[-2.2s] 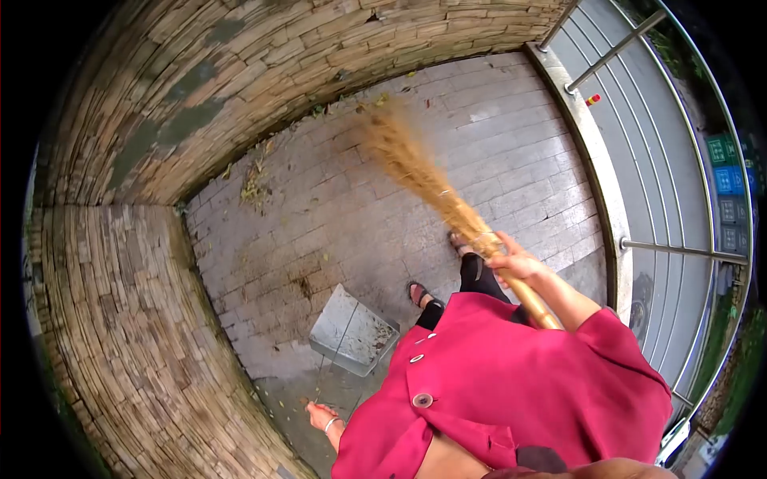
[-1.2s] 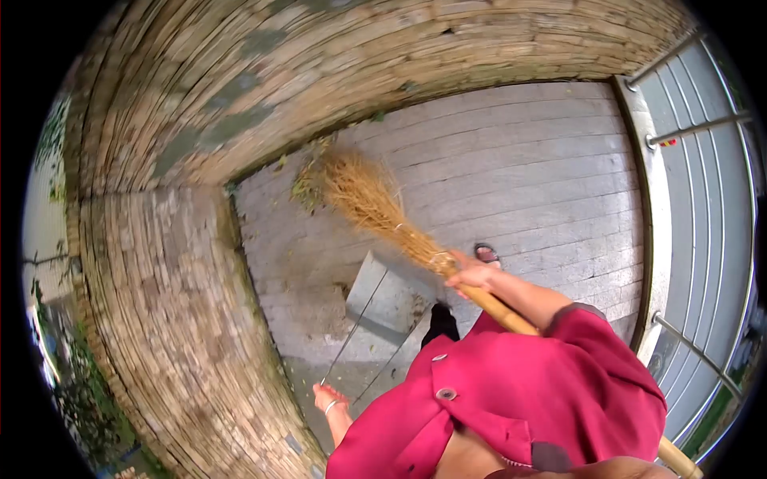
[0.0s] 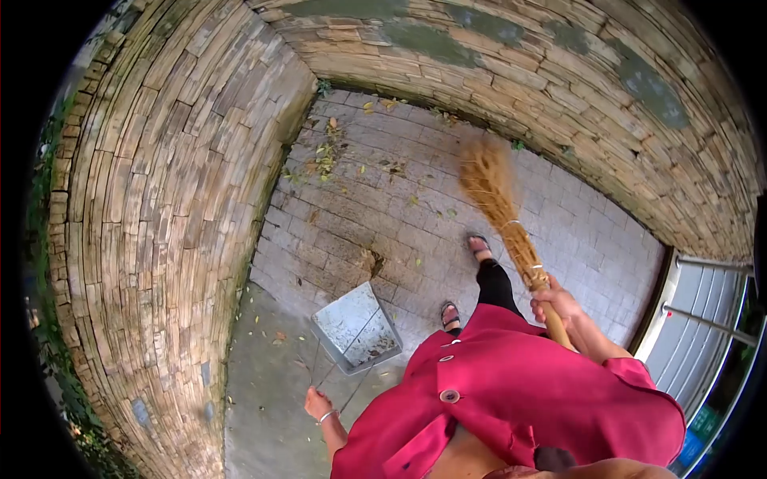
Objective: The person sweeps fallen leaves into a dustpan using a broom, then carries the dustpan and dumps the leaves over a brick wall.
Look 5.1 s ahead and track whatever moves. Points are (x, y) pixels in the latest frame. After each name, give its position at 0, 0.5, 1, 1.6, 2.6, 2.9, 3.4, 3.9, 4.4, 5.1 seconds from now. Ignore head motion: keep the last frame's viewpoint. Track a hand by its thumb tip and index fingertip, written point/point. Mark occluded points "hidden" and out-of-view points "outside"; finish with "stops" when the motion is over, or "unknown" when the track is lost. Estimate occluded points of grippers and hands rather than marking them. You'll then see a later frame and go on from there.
straw broom with bamboo handle: (511, 230) (418, 139) (384, 136) (451, 228) (432, 174) (403, 295) (334, 362) (328, 378) (311, 391) (286, 436)
metal dustpan with wire handle: (356, 329) (380, 290) (389, 273) (389, 330) (460, 377) (487, 379) (483, 391) (456, 413) (407, 419) (335, 424)
left hand: (310, 388)/(320, 395) (319, 388)/(331, 394) (350, 391)/(365, 395) (392, 395)/(404, 398) (501, 437)/(510, 430) (519, 416)/(527, 410) (534, 414)/(542, 407) (520, 434)/(523, 427) (461, 451)/(462, 443) (369, 443)/(376, 436)
right hand: (535, 297)/(540, 273) (464, 177)/(460, 164) (418, 158)/(412, 145) (509, 253)/(502, 228) (519, 168)/(480, 149) (474, 238)/(434, 243) (371, 345)/(341, 339) (340, 348)/(324, 355) (315, 365)/(305, 368) (273, 411)/(272, 413)

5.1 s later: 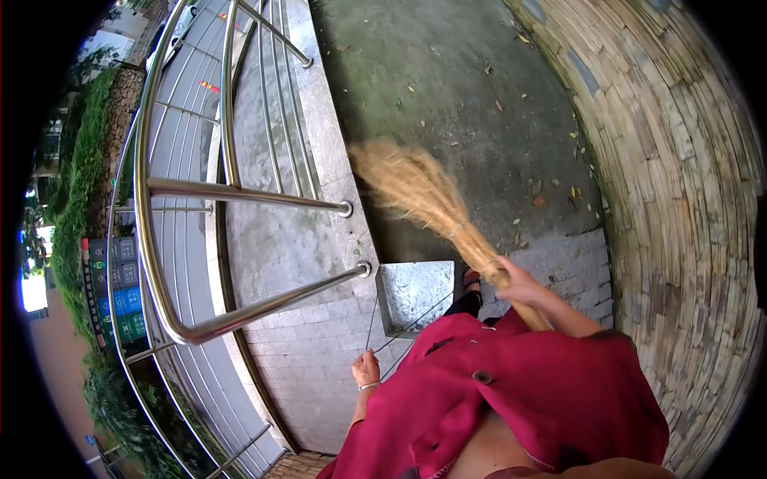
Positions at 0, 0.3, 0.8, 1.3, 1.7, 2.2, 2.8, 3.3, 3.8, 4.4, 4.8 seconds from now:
straw broom with bamboo handle: (455, 228) (516, 134) (436, 80) outside outside outside outside outside outside outside outside
metal dustpan with wire handle: (416, 297) (408, 263) (403, 146) (362, 39) (339, 12) outside outside outside outside outside outside
left hand: (372, 351)/(374, 361) (376, 324)/(384, 335) (331, 192)/(338, 208) (311, 70)/(319, 76) (308, 33)/(313, 38) outside/(308, 5) outside outside outside outside outside
right hand: (499, 293)/(499, 256) (538, 187)/(539, 158) (476, 108)/(468, 92) (462, 9)/outside outside outside outside outside outside outside outside

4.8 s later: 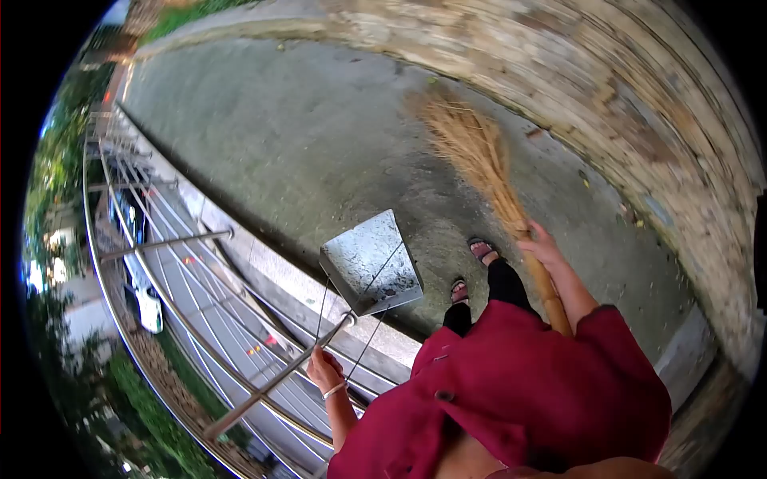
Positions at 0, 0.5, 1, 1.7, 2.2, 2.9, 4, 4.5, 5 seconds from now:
straw broom with bamboo handle: (506, 204) (574, 337) (560, 329) (628, 355) (681, 370) (673, 398) (700, 398) (683, 415) (697, 412)
metal dustpan with wire handle: (372, 263) (398, 289) (430, 322) (555, 326) (637, 290) (651, 340) (689, 340) (688, 367) (687, 366)
left hand: (314, 346)/(328, 356) (316, 327)/(323, 339) (346, 347)/(351, 358) (504, 335)/(497, 349) (621, 287)/(617, 302) (668, 345)/(662, 358) (695, 346)/(692, 356) (702, 369)/(698, 371) (696, 361)/(695, 360)
right hand: (521, 244)/(527, 220) (554, 395)/(573, 379) (545, 380)/(557, 360) (603, 395)/(618, 379) (667, 382)/(674, 378) (656, 418)/(662, 411) (688, 412)/(693, 408) (669, 433)/(674, 426) (683, 431)/(688, 424)

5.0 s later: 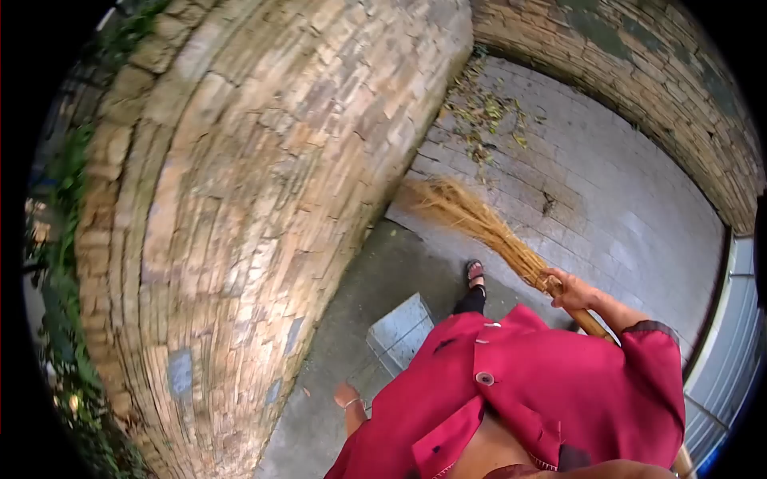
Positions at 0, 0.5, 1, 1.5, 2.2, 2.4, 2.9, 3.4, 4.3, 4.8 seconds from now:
straw broom with bamboo handle: (511, 249) (532, 151) (579, 131) (623, 141) (599, 169) (592, 194) (587, 137) (567, 109) (561, 50) (541, 54)
metal dustpan with wire handle: (400, 335) (411, 254) (432, 212) (461, 161) (465, 132) (463, 135) (455, 144) (464, 137) (458, 110) (455, 105)
pile of fallen leaves: (482, 113) (477, 82) (499, 57) (494, 90) (494, 90) (494, 90) (494, 90) (487, 81) (476, 83) (469, 96)
left hand: (347, 384)/(347, 386) (358, 307)/(365, 317) (359, 245)/(366, 257) (390, 172)/(392, 185) (429, 139)/(425, 149) (425, 137)/(421, 147) (416, 136)/(411, 146) (420, 127)/(416, 137) (428, 111)/(421, 120) (431, 108)/(421, 115)
right hand: (554, 306)/(545, 272) (559, 201)/(555, 175) (613, 178)/(607, 157) (634, 167)/(642, 166) (619, 199)/(633, 197) (618, 224)/(631, 218) (600, 191)/(615, 176) (571, 133)/(577, 121) (601, 72)/(593, 60) (573, 73)/(559, 59)

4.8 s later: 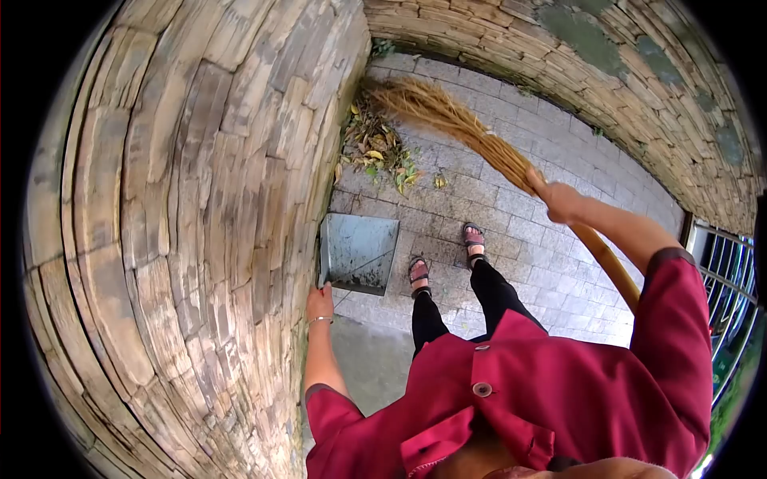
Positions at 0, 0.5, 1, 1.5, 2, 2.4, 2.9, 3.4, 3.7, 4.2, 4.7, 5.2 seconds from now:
straw broom with bamboo handle: (499, 151) (460, 281) (522, 256) (478, 293) (462, 180) (438, 299) (486, 206) (461, 347) (516, 322) (455, 386) (410, 385) (399, 435)
metal dustpan with wire handle: (358, 253) (342, 276) (340, 286) (337, 294) (336, 304) (327, 311) (332, 315) (341, 341) (354, 360) (353, 383) (340, 404) (349, 431)
pile of fallen leaves: (374, 144) (350, 271) (359, 271) (359, 278) (354, 292) (353, 294) (355, 296) (355, 304) (359, 312) (367, 332) (361, 351) (367, 378)
left hand: (328, 284)/(319, 290) (326, 287)/(318, 294) (333, 317)/(325, 321) (330, 326)/(324, 330) (321, 336)/(317, 342) (320, 334)/(316, 341) (324, 349)/(320, 355) (330, 358)/(326, 362) (339, 385)/(334, 389) (342, 399)/(338, 399) (336, 420)/(336, 423) (358, 450)/(360, 451)
right hand: (553, 208)/(532, 168) (577, 359)/(556, 320) (560, 359)/(570, 311) (559, 403)/(562, 361) (506, 241)/(497, 194) (559, 380)/(534, 338) (527, 280)/(534, 226) (563, 409)/(546, 378) (567, 390)/(572, 349) (532, 433)/(522, 412) (471, 432)/(461, 399) (482, 476)/(458, 460)

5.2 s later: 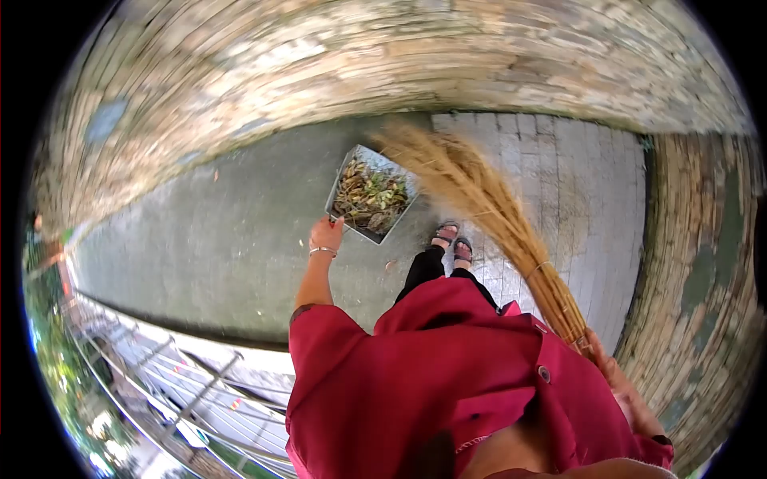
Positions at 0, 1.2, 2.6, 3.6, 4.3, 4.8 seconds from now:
straw broom with bamboo handle: (527, 256) (205, 254) (114, 292) (94, 289) (97, 295) (88, 305)
metal dustpan with wire handle: (372, 194) (242, 337) (154, 325) (134, 324) (116, 321) (110, 320)
pile of fallen leaves: (370, 196) (244, 339) (155, 325) (133, 323) (115, 321) (109, 320)
left hand: (342, 220)/(330, 225) (257, 371)/(267, 377) (161, 353)/(164, 355) (135, 339)/(135, 339) (111, 334)/(109, 334) (111, 333)/(111, 331)
right hand: (575, 374)/(589, 331) (230, 257)/(236, 262) (112, 286)/(115, 286) (91, 277)/(88, 283) (91, 284)/(93, 287) (78, 291)/(80, 294)

